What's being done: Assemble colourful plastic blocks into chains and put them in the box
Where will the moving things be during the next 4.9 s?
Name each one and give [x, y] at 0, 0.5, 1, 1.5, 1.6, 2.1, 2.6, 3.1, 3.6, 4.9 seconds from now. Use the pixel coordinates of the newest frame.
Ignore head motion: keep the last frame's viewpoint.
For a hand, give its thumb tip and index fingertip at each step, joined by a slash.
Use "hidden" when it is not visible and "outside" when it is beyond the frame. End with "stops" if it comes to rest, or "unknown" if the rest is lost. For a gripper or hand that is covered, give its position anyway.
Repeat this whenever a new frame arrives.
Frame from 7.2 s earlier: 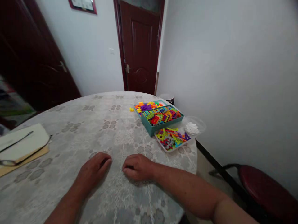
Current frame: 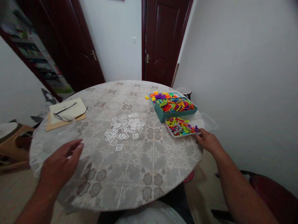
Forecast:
clear round plastic bowl: [54, 144] [57, 137] stops
clear plastic box with hinged lid: [185, 126] [193, 129] [195, 139] [164, 116] [159, 111] [139, 101] [138, 86] [153, 90] [185, 130] [186, 131]
pile of colourful triangular blocks: [181, 127] [188, 130] [188, 140] [157, 119] [150, 116] [127, 118] stops
left hand: [78, 150]/[78, 144] [121, 152]/[121, 141] [121, 143]/[121, 135] [119, 141]/[117, 130] [119, 140]/[116, 130] [118, 139]/[114, 129] [119, 139]/[114, 128] [119, 139]/[114, 129] [119, 138]/[116, 128] [126, 127]/[127, 121]
right hand: [196, 135]/[196, 132] [202, 141]/[206, 139] [206, 152]/[211, 150] [169, 124]/[176, 121] [160, 117]/[166, 114] [144, 108]/[146, 103] [144, 98]/[145, 95] [153, 106]/[158, 101] [194, 143]/[197, 141] [130, 137]/[128, 130]

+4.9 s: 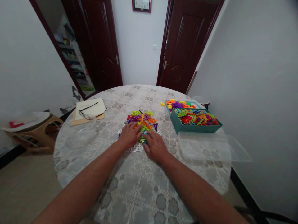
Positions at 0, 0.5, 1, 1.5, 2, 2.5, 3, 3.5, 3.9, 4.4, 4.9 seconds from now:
pile of colourful triangular blocks: [142, 125] [140, 121] [142, 119] [141, 119] [143, 120] [144, 119] [143, 120] [139, 121] stops
left hand: [141, 132]/[143, 126] [133, 123]/[130, 115] [151, 127]/[152, 122] [146, 128]/[146, 123] [143, 132]/[143, 126] [145, 133]/[144, 128] [145, 132]/[143, 133] [136, 133]/[136, 129] [142, 137]/[141, 127] [145, 143]/[143, 131] [138, 134]/[138, 130]
right hand: [144, 144]/[143, 136] [148, 140]/[149, 134] [149, 140]/[148, 133] [150, 139]/[148, 133] [150, 138]/[147, 132] [150, 138]/[147, 136] [154, 137]/[149, 134] [155, 138]/[150, 134] [154, 141]/[150, 137] [152, 139]/[148, 134] [149, 141]/[145, 137]

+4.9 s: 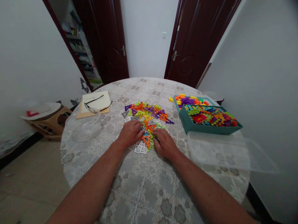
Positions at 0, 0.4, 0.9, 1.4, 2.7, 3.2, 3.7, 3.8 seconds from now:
left hand: [144, 131]/[144, 127] [143, 130]/[143, 127] [143, 131]/[143, 127] [141, 131]/[143, 127] [155, 111]/[154, 106] [148, 116]/[147, 110] [138, 120]/[136, 116] [136, 120]/[135, 116]
right hand: [155, 139]/[151, 135] [153, 139]/[151, 136] [156, 140]/[151, 135] [157, 139]/[152, 135] [153, 138]/[151, 135] [152, 137]/[151, 134] [154, 137]/[153, 133] [161, 134]/[158, 130]

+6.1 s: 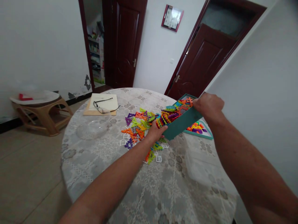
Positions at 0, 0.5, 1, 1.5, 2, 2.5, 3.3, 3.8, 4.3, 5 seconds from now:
teal cardboard box: [179, 118] [171, 118] [175, 118] [176, 116] [168, 113] [169, 101] [176, 98] [189, 100] [191, 100] [204, 104]
pile of colourful square blocks: [173, 113] [153, 116] [143, 119] [143, 120] [143, 120] [140, 122] [140, 122] stops
left hand: [168, 126]/[161, 120] [156, 126]/[150, 122] [148, 130]/[143, 120] [143, 129]/[138, 117] [142, 129]/[139, 116] [139, 126]/[137, 116] [139, 125]/[138, 115] [143, 126]/[143, 118] [144, 126]/[143, 120] [145, 127]/[144, 121]

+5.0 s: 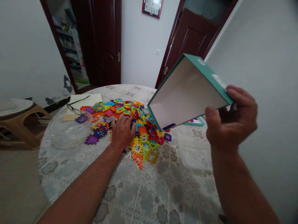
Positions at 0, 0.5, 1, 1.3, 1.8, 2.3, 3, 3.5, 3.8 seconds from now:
teal cardboard box: [189, 93] [185, 100] [222, 122] [223, 127] [212, 129] [204, 131] [193, 131] [196, 131] [196, 131]
left hand: [135, 124]/[133, 119] [135, 125]/[134, 119] [136, 125]/[135, 119] [135, 125]/[134, 119] [136, 126]/[135, 119] [136, 126]/[135, 120] [135, 126]/[132, 122] [139, 121]/[137, 119] [148, 116]/[147, 114]
right hand: [204, 109]/[221, 92] [196, 111]/[209, 98] [249, 118]/[252, 117] [251, 129]/[256, 130] unknown

